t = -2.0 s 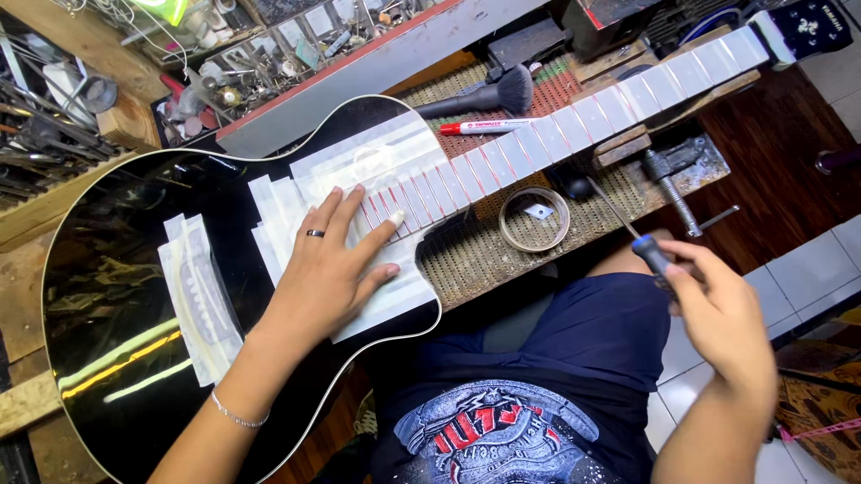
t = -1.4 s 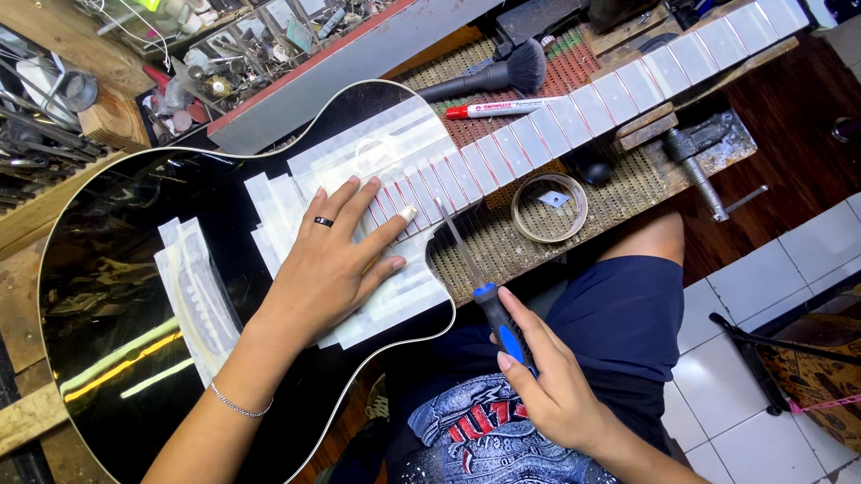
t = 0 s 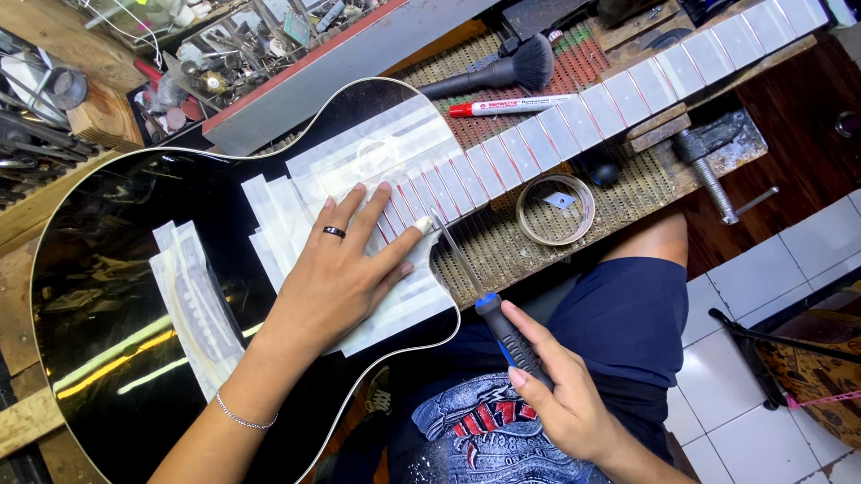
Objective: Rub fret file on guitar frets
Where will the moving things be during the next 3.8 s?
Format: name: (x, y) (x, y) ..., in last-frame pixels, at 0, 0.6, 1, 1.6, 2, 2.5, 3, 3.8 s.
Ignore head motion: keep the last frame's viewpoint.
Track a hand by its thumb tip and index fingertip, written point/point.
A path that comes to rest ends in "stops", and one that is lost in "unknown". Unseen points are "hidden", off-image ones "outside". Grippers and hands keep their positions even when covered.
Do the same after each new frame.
fret file with black and bright blue handle: (488, 305) (482, 310) (481, 310) (471, 295) (472, 292) (487, 290) (483, 296) (615, 227)
left hand: (411, 267)/(413, 232) (404, 265)/(413, 234) (394, 260)/(415, 230) stops
right hand: (513, 371)/(507, 305) (503, 375)/(502, 309) (499, 377)/(501, 313) (492, 357)/(488, 293) (500, 349)/(492, 284) (534, 333)/(498, 287) (497, 349)/(509, 305) (635, 266)/(646, 240)

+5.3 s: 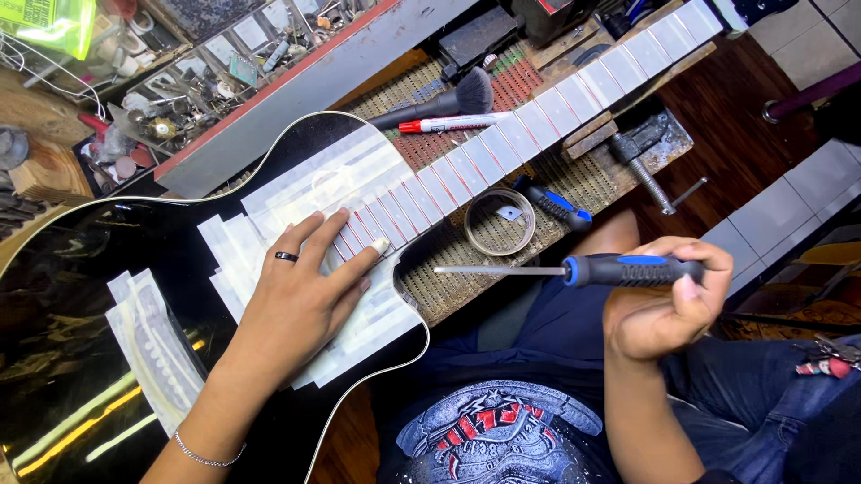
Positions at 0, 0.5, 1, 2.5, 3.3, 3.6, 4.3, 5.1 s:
fret file with grey and blue handle: (579, 272) (475, 265) (463, 309) (439, 312) (453, 330) (409, 273) (438, 305) (434, 304)
right hand: (683, 284)/(679, 257) (535, 346)/(494, 296) (513, 352)/(498, 303) (462, 369)/(454, 320) (473, 387)/(469, 340) (431, 328)/(420, 281) (466, 360)/(458, 310) (454, 361)/(444, 312)

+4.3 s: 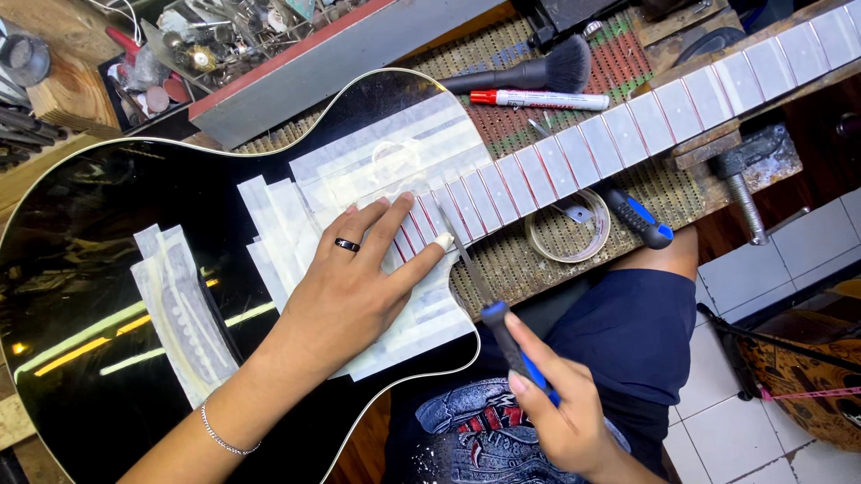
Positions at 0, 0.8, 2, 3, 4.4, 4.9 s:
fret file with grey and blue handle: (494, 315) (493, 316) (477, 283) (503, 330) (487, 291) (481, 285)
right hand: (515, 379)/(511, 320) (503, 379)/(501, 326) (495, 347)/(493, 286) (516, 395)/(511, 342) (510, 355)/(506, 294) (496, 354)/(493, 293)

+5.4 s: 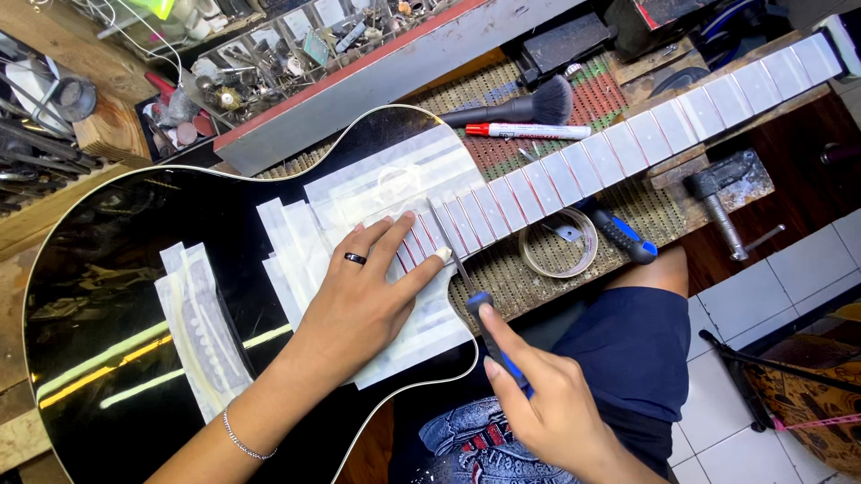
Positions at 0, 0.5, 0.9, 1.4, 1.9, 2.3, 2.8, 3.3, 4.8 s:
fret file with grey and blue handle: (479, 302) (478, 304) (499, 340) (496, 346) (495, 345) (495, 342) (495, 344) (549, 327) outside
left hand: (411, 284)/(433, 260) (411, 285)/(433, 258) (413, 284)/(430, 263) (415, 283)/(436, 265) (418, 283)/(437, 264) (410, 280)/(439, 263) (419, 279)/(438, 262) (491, 290)/(514, 255) (649, 325)/(701, 306)
right hand: (493, 368)/(490, 311) (490, 370)/(485, 314) (512, 406)/(513, 343) (508, 408)/(509, 360) (506, 409)/(503, 361) (505, 401)/(501, 355) (505, 406)/(503, 357) (551, 396)/(561, 344) (837, 468)/outside

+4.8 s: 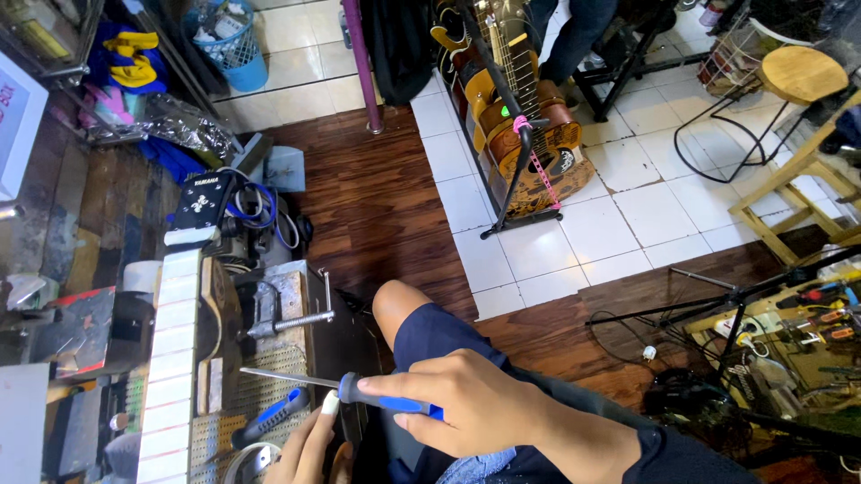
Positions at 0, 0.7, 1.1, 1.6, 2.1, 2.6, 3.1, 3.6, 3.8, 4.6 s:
fret file with grey and blue handle: (350, 387) (356, 398) (359, 398) (367, 401) (371, 398) (368, 388) (354, 376) (322, 387) (303, 459) outside
left hand: (344, 440)/(335, 398) (352, 447)/(343, 412) (355, 448)/(344, 412) (362, 449)/(352, 414) (364, 448)/(354, 411) (359, 428)/(354, 406) (355, 422)/(343, 386) (312, 432)/(299, 399) outside outside
right hand: (405, 417)/(364, 384) (411, 426)/(370, 394) (410, 429)/(373, 395) (417, 434)/(381, 398) (420, 432)/(387, 398) (419, 421)/(382, 385) (399, 410)/(368, 374) (371, 417)/(340, 380) (366, 483)/(327, 446) outside

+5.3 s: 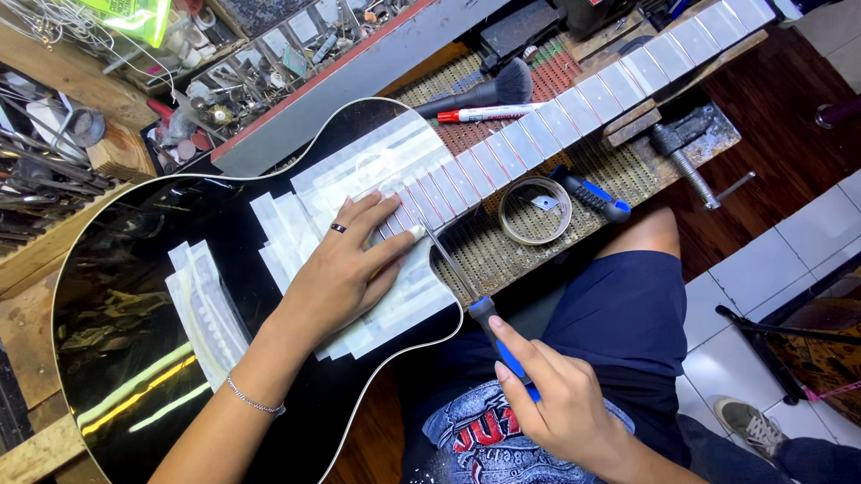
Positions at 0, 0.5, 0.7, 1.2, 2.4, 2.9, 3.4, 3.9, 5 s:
fret file with grey and blue handle: (482, 309) (476, 310) (476, 309) (460, 283) (476, 310) stops
right hand: (502, 367)/(496, 322) (492, 365)/(489, 320) (492, 364)/(488, 319) (475, 338)/(470, 293) (494, 368)/(490, 320) (495, 366)/(492, 320) (494, 365)/(490, 316) (498, 368)/(495, 322) (491, 366)/(486, 321)

